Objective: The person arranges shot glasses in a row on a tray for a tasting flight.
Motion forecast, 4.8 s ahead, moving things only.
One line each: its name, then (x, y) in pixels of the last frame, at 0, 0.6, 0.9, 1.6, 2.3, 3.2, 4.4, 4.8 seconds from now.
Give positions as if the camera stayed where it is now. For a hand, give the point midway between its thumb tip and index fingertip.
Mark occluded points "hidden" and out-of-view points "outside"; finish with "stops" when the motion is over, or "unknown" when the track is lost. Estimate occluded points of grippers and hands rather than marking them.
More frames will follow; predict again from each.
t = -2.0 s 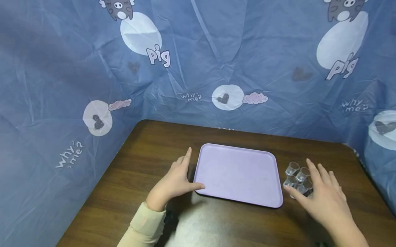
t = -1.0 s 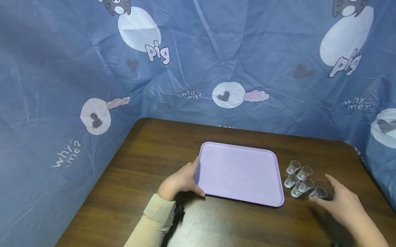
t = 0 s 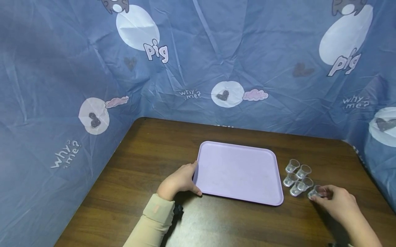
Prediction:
clear shot glass: (316, 193) (319, 190) (321, 184) (289, 171) (248, 164) (216, 163) (206, 163) (206, 163)
right hand: (308, 189) (311, 187) (310, 182) (281, 169) (241, 165) (213, 163) (204, 163) (210, 159)

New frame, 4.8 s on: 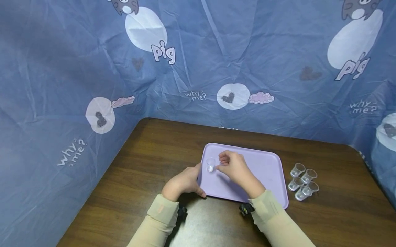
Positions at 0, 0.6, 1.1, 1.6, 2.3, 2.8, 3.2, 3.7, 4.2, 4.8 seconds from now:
right hand: (215, 160) (235, 155) (250, 156) (270, 159) (296, 165) (309, 174) (311, 182) (308, 187) (304, 187) (302, 187)

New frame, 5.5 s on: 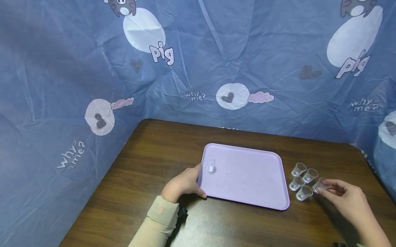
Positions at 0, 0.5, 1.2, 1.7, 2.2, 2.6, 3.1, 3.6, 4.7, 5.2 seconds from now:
clear shot glass: (321, 185) (325, 180) (304, 172) (286, 167) (264, 166) (250, 165) (239, 166) (231, 167) (225, 168) (225, 168)
right hand: (311, 183) (315, 178) (295, 170) (276, 167) (256, 166) (244, 166) (234, 166) (226, 167) (221, 167) (221, 167)

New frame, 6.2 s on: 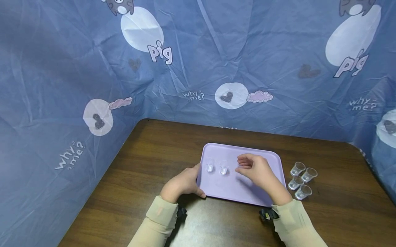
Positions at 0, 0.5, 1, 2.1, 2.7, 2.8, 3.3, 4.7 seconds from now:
right hand: (233, 162) (243, 160) (253, 160) (275, 161) (287, 166) (290, 168) (295, 172) (296, 189)

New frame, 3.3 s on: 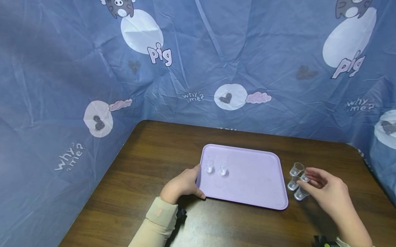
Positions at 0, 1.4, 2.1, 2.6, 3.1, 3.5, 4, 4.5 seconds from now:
clear shot glass: (301, 194) (302, 194) (303, 193) (305, 193) (308, 190) (307, 188) (298, 181) (283, 175)
right hand: (294, 172) (295, 189) (294, 190) (297, 189) (300, 187) (299, 184) (290, 178) (275, 173)

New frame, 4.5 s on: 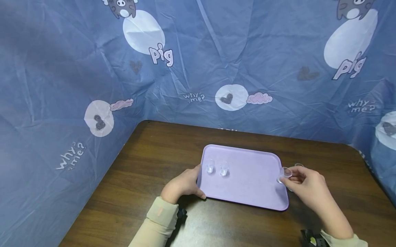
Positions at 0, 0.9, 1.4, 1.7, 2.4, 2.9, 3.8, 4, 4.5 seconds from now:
clear shot glass: (284, 176) (259, 172) (246, 171) (242, 170) (239, 171) stops
right hand: (276, 173) (253, 169) (242, 169) (238, 169) (235, 169) (237, 169) (255, 165) (259, 164) (270, 164)

